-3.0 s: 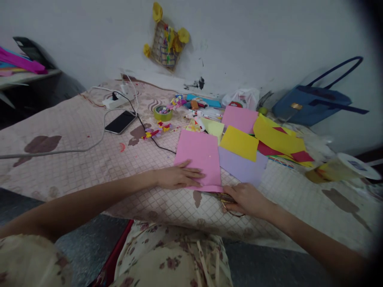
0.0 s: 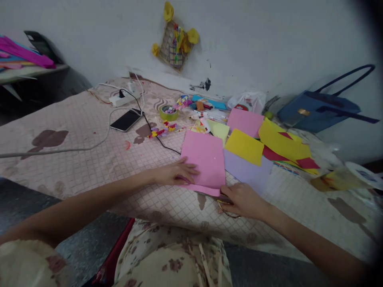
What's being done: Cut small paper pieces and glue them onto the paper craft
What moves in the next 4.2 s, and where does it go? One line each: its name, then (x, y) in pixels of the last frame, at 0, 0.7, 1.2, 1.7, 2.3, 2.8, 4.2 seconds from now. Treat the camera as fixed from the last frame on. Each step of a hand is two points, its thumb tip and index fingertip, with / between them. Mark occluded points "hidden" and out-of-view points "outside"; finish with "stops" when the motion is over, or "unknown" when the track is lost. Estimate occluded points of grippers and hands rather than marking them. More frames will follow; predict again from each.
gold-handled scissors: (221, 199) (217, 197) (215, 201) (213, 201) (212, 201) (210, 200) (206, 199)
left hand: (188, 185)/(195, 186) (188, 185)/(195, 186) (188, 185)/(195, 186) (187, 185)/(195, 187) (188, 185)/(191, 186) (186, 183)/(187, 184) (177, 187)/(183, 184)
right hand: (222, 205)/(225, 198) (217, 204)/(221, 196) (216, 203)/(220, 194) (214, 203)/(217, 194) (213, 202)/(215, 192) (212, 201)/(215, 193) (207, 202)/(208, 191)

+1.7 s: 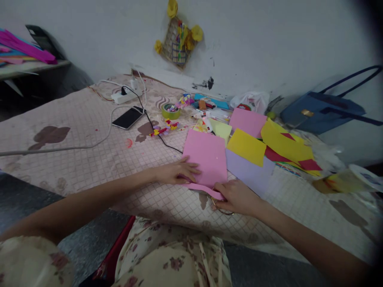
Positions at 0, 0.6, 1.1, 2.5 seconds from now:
gold-handled scissors: (215, 201) (213, 200) (212, 200) (207, 199)
left hand: (189, 184)/(197, 186) (190, 184)/(193, 185) (188, 182)/(189, 183) (178, 186)/(184, 183)
right hand: (216, 203)/(218, 194) (214, 201)/(216, 192) (213, 201)/(216, 192) (208, 201)/(210, 190)

